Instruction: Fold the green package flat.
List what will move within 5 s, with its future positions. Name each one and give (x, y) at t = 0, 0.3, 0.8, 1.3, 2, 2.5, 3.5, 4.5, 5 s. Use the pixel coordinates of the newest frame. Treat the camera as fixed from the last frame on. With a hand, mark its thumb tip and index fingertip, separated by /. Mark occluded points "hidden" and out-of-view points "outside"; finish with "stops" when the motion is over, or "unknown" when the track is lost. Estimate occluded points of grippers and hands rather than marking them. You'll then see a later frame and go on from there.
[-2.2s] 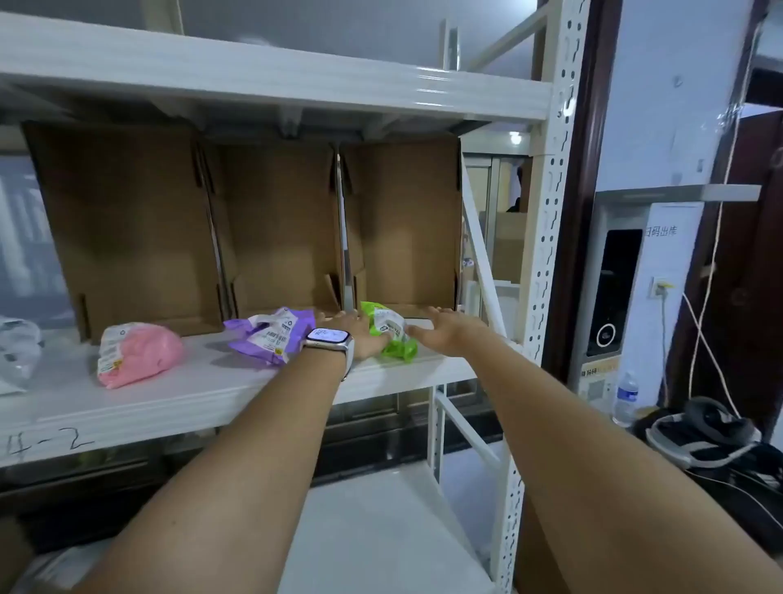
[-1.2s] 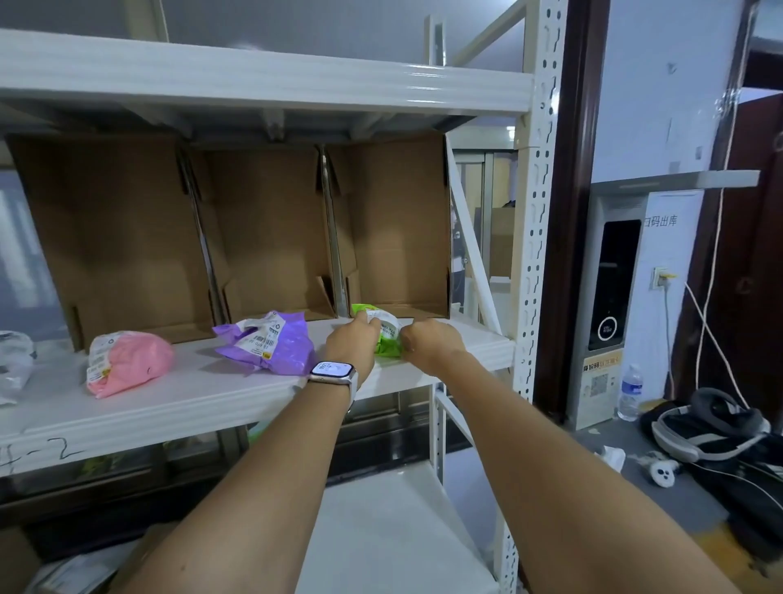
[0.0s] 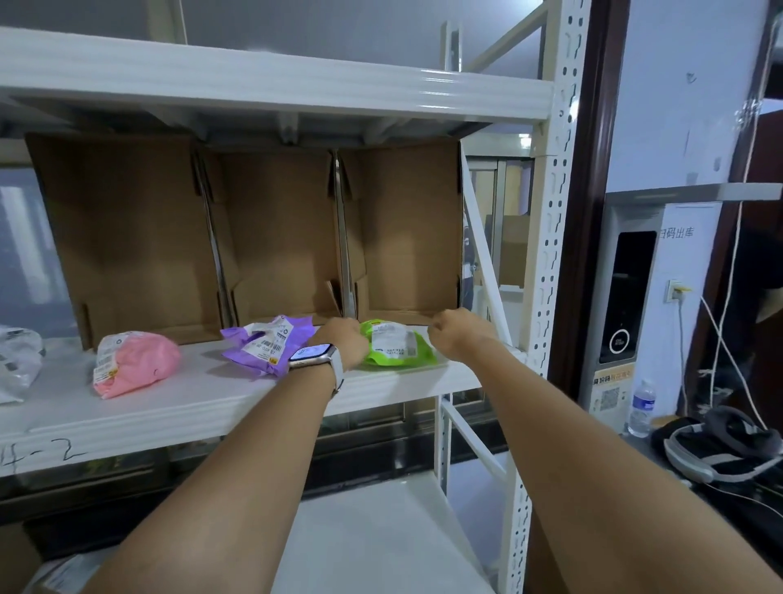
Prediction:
green package: (395, 344) (397, 346) (394, 348) (396, 349) (383, 352) (380, 350) (406, 330) (394, 366) (393, 368)
left hand: (355, 342)/(357, 344) (378, 331)/(356, 331) (376, 342)/(367, 337) (367, 323)/(363, 331) (352, 321)/(353, 325) (343, 313)/(349, 312) (372, 352)/(370, 343) (388, 342)/(389, 340) (387, 346)/(386, 344)
right hand: (434, 325)/(439, 339) (424, 333)/(426, 340) (417, 329)/(420, 337) (416, 325)/(416, 330) (395, 314)/(398, 323) (404, 312)/(405, 310) (416, 305)/(424, 316) (388, 319)/(389, 328) (388, 325)/(387, 333)

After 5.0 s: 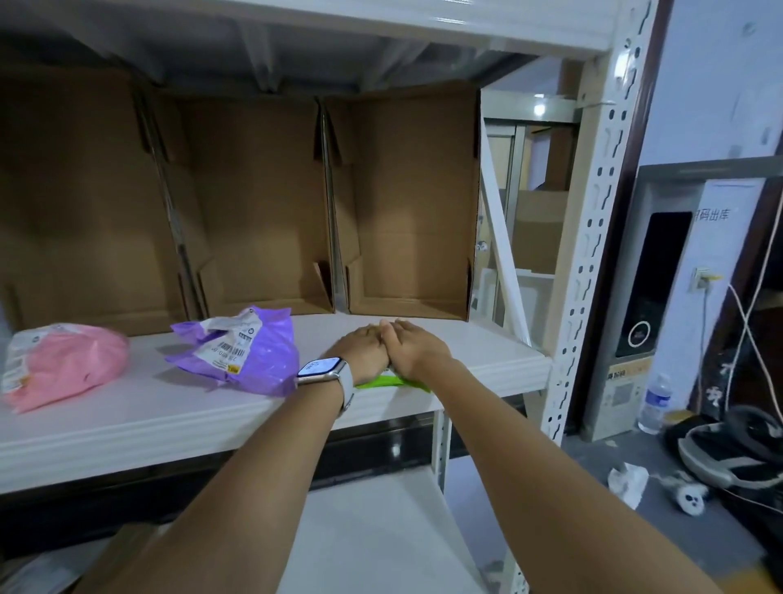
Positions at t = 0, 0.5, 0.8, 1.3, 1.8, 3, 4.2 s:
left hand: (383, 344)/(381, 340) (386, 344)/(380, 343) (383, 348)/(379, 341) (384, 347)/(380, 340) (384, 346)/(379, 340) (389, 336)/(377, 325) (381, 348)/(370, 330)

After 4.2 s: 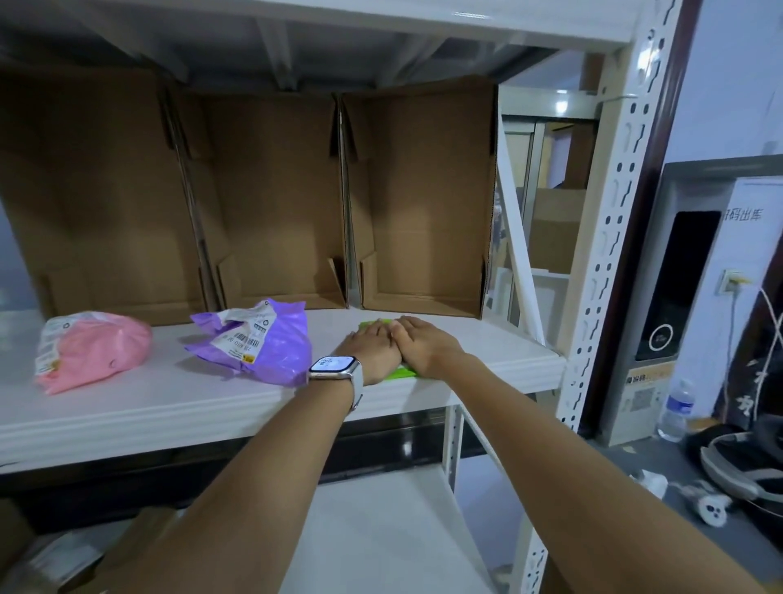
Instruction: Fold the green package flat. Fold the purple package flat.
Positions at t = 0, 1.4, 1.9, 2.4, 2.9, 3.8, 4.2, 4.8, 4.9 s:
green package: (395, 353) (394, 354) (396, 347) (404, 357) (403, 353) (403, 341) (438, 337) stops
purple package: (254, 342) (254, 342) (254, 342) (254, 342) (254, 342) (254, 342) (254, 342) (235, 346) (239, 346)
left hand: (393, 343)/(383, 325) (379, 316)/(371, 312) (394, 349)/(389, 329) (405, 325)/(400, 328) (399, 341)/(382, 321) (406, 341)/(380, 323) (278, 279)/(273, 276) (198, 351)/(197, 356) (196, 346)/(199, 355)
right hand: (395, 321)/(393, 321) (392, 313)/(405, 304) (383, 328)/(388, 327) (402, 312)/(402, 321) (406, 316)/(411, 323) (413, 325)/(414, 315) (342, 311)/(351, 308) (291, 296)/(301, 302) (307, 300)/(316, 305)

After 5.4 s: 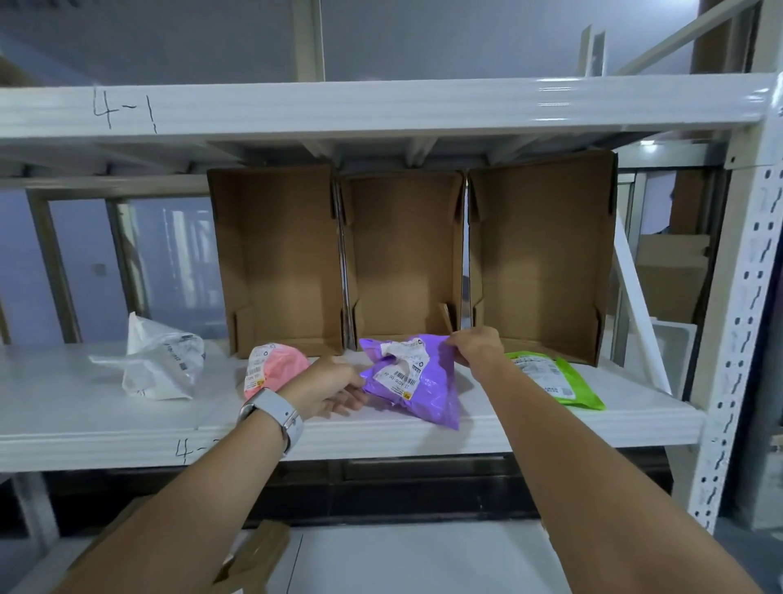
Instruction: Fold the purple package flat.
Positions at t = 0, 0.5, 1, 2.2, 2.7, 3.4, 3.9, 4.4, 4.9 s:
purple package: (412, 377) (413, 365) (409, 355) (401, 389) (403, 389) stops
left hand: (361, 383)/(364, 387) (355, 382)/(357, 384) (354, 384)/(358, 387) (396, 384)/(398, 374) (395, 377)/(393, 382) (409, 372)/(400, 375) (406, 373)/(391, 366) (399, 378)/(400, 382) (410, 380)/(408, 385)
right hand: (446, 357)/(441, 347) (463, 347)/(456, 337) (466, 332)/(464, 326) (396, 359)/(401, 363) (395, 360)/(407, 387) (403, 360)/(420, 389) (420, 374)/(425, 387) (413, 373)/(427, 392) (408, 366)/(411, 388)

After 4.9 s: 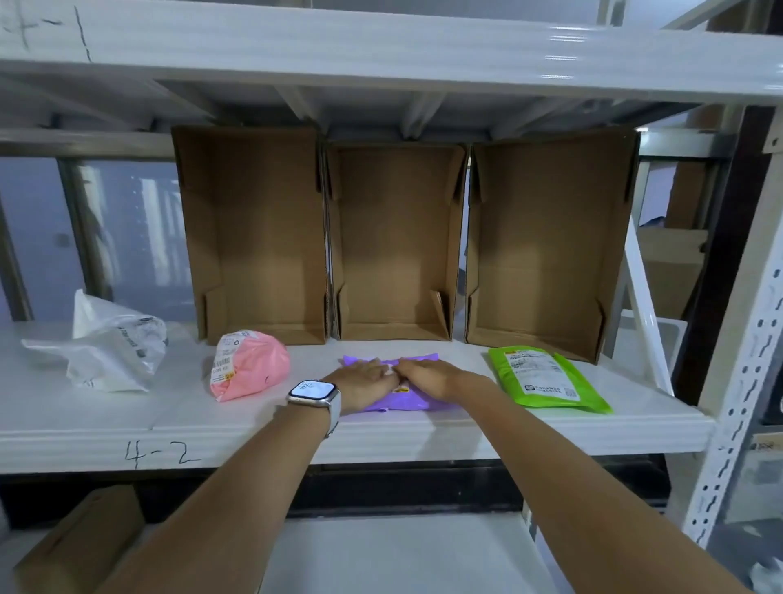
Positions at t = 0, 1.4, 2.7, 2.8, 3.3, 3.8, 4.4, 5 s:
left hand: (400, 375)/(397, 380) (393, 385)/(393, 397) (372, 366)/(358, 359) (376, 363)/(358, 361) (395, 371)/(393, 382) (398, 367)/(396, 378) (386, 359)/(373, 370) (399, 384)/(393, 388)
right hand: (398, 360)/(400, 383) (388, 359)/(390, 379) (416, 352)/(427, 357) (416, 353)/(425, 362) (401, 346)/(398, 363) (405, 354)/(408, 375) (415, 358)/(423, 352) (392, 364)/(397, 373)

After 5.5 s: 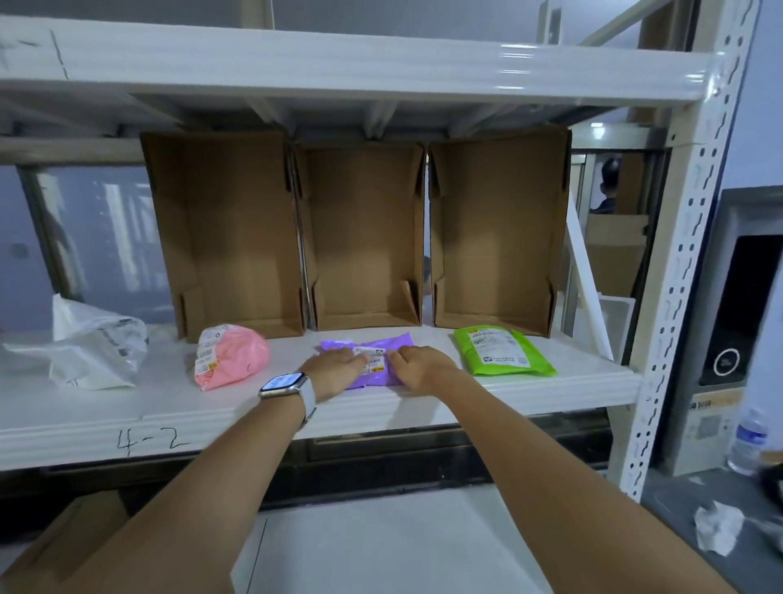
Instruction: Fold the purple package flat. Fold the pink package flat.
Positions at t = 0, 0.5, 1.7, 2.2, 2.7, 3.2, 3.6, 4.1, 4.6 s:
purple package: (372, 361) (373, 365) (371, 361) (380, 360) (405, 358) stops
pink package: (230, 355) (230, 355) (230, 355) (230, 355) (230, 355) (238, 350) (263, 334) (273, 340) (269, 324)
left hand: (368, 348)/(358, 364) (370, 349)/(368, 357) (369, 354)/(362, 362) (366, 355)/(354, 339) (176, 335)/(166, 344) (210, 384)/(206, 386) (232, 378)/(217, 369) (253, 361)/(257, 362) (222, 351)/(236, 350)
right hand: (392, 351)/(401, 361) (375, 336)/(383, 347) (380, 352)/(387, 358) (387, 362)/(392, 358) (283, 361)/(291, 336) (242, 344)/(250, 338) (290, 351)/(296, 343) (304, 349)/(309, 338) (292, 351)/(300, 347)

